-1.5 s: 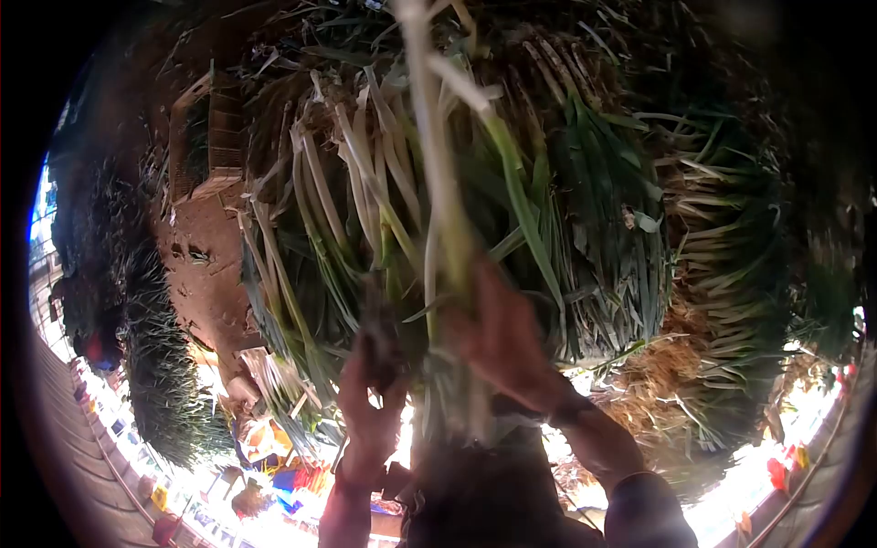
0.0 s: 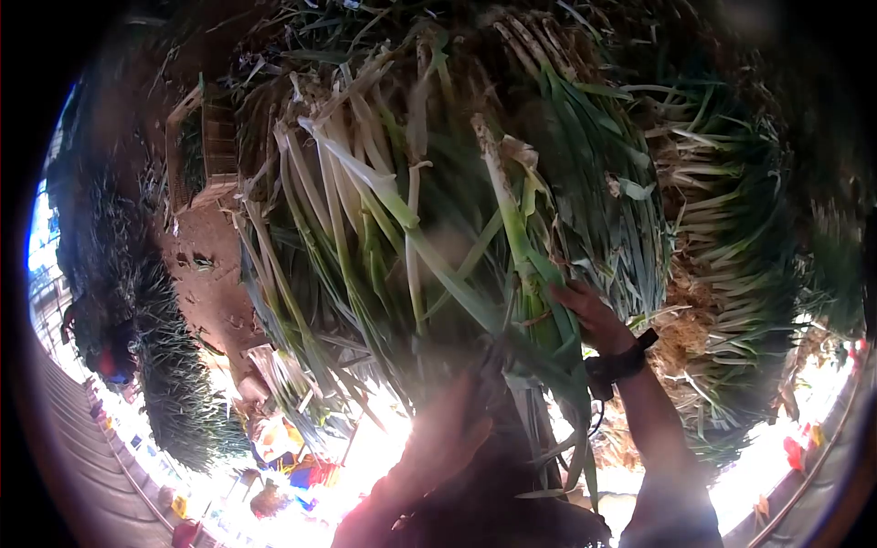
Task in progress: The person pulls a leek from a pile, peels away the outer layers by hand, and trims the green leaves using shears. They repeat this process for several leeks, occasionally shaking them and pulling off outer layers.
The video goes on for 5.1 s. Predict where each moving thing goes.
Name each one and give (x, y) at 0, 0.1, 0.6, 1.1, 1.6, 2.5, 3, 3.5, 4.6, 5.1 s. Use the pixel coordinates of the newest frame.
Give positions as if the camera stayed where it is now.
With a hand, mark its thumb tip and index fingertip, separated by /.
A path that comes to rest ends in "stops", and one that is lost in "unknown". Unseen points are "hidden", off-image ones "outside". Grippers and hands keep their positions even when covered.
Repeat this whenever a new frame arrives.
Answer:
dark shears: (489, 367) (496, 376) (495, 250) (501, 320) (460, 292) (437, 341) (481, 366) (480, 338) (267, 289) (264, 267)
thick leek: (517, 236) (524, 244) (521, 248) (529, 237) (490, 261) (543, 217) (547, 247) (516, 348) (447, 236) (378, 246)
yellowish outer leek leaf: hidden hidden (555, 206) (549, 181) (538, 191) (585, 118) (585, 118) (585, 118) hidden hidden
white outer leek layer: hidden hidden hidden hidden hidden hidden hidden hidden (395, 136) (409, 205)
left hand: (488, 413)/(472, 366) (491, 418)/(479, 374) (498, 268)/(485, 254) (500, 360)/(485, 324) (464, 336)/(440, 297) (434, 395)/(413, 352) (481, 411)/(477, 383) (477, 381)/(459, 346) (288, 310)/(259, 284) (381, 254)/(394, 254)
right hand: (554, 289)/(535, 276) (560, 289)/(533, 280) (547, 310)/(532, 291) (541, 298)/(553, 256) (513, 335)/(518, 291) (563, 199)/(568, 167) (551, 270)/(559, 240) (520, 405)/(525, 338) (425, 315)/(453, 221) (403, 269)/(414, 245)

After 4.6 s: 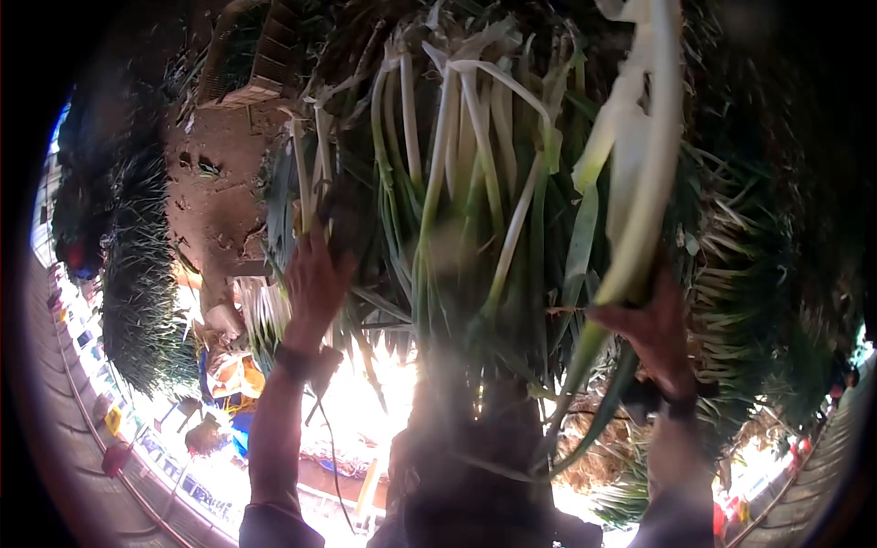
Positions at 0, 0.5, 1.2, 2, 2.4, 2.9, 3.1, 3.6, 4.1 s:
dark shears: (323, 219) (322, 191) stops
leek with dangling outer layer: (432, 203) (432, 203) (432, 203) (438, 169) hidden hidden hidden hidden hidden
thick leek: (634, 247) (481, 215) (494, 213) (450, 165) (437, 187) (437, 187) (438, 187) (567, 176) (516, 172)
white outer leek layer: (606, 130) (520, 185) (571, 121) (539, 29) (539, 29) (539, 29) (539, 29) hidden hidden
bunch of peeled leeks: (477, 185) (477, 185) (477, 185) (475, 163) (473, 174) (473, 174) (466, 174) (542, 153) (503, 165)
small bunch of slender leeks: (396, 158) (396, 158) (396, 158) (396, 158) (387, 144) (400, 128) (409, 133) hidden hidden
left hand: (345, 251)/(317, 210) (489, 226)/(490, 228) (510, 260)/(484, 241) (469, 195)/(450, 183) (412, 154)/(387, 147) (404, 149)/(386, 143) (418, 158)/(411, 141) (546, 210)/(513, 157) (487, 182)/(465, 176)
right hand: (583, 311)/(620, 231) (502, 248)/(514, 227) (567, 169)/(576, 167) (509, 157)/(521, 141) (484, 173)/(511, 168) (480, 179)/(503, 168) (492, 172)/(500, 154) (539, 200)/(529, 184) (523, 197)/(510, 185)

